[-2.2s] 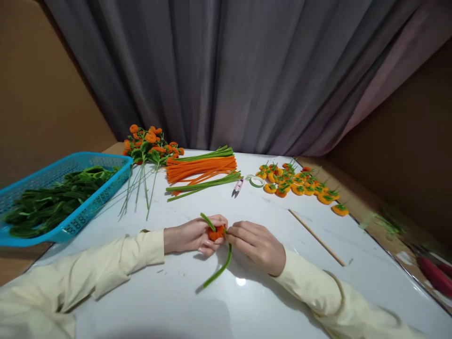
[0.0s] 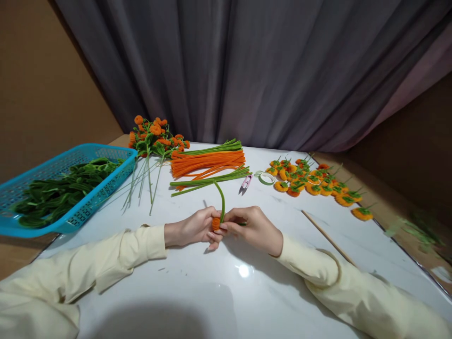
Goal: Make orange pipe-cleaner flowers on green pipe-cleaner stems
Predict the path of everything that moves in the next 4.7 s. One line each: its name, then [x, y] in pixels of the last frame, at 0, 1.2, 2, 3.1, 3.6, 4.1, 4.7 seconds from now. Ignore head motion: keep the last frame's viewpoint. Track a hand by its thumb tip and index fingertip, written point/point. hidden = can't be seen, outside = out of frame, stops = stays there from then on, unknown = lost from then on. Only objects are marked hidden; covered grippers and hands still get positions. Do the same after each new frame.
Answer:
orange pipe-cleaner flower with green stem: [218, 223] [225, 215] [228, 211] [225, 220] [227, 217] [226, 225] [228, 220]
left hand: [221, 217]/[221, 228] [228, 210]/[236, 213] [224, 212]/[233, 209] [229, 218]/[235, 231] [228, 217]/[236, 211] [231, 220]/[235, 223] [229, 215]/[229, 216]
right hand: [221, 224]/[223, 230] [224, 216]/[229, 223] [226, 216]/[226, 218] [229, 223]/[233, 234] [227, 219]/[226, 223] [229, 223]/[225, 221] [226, 228]/[231, 214]

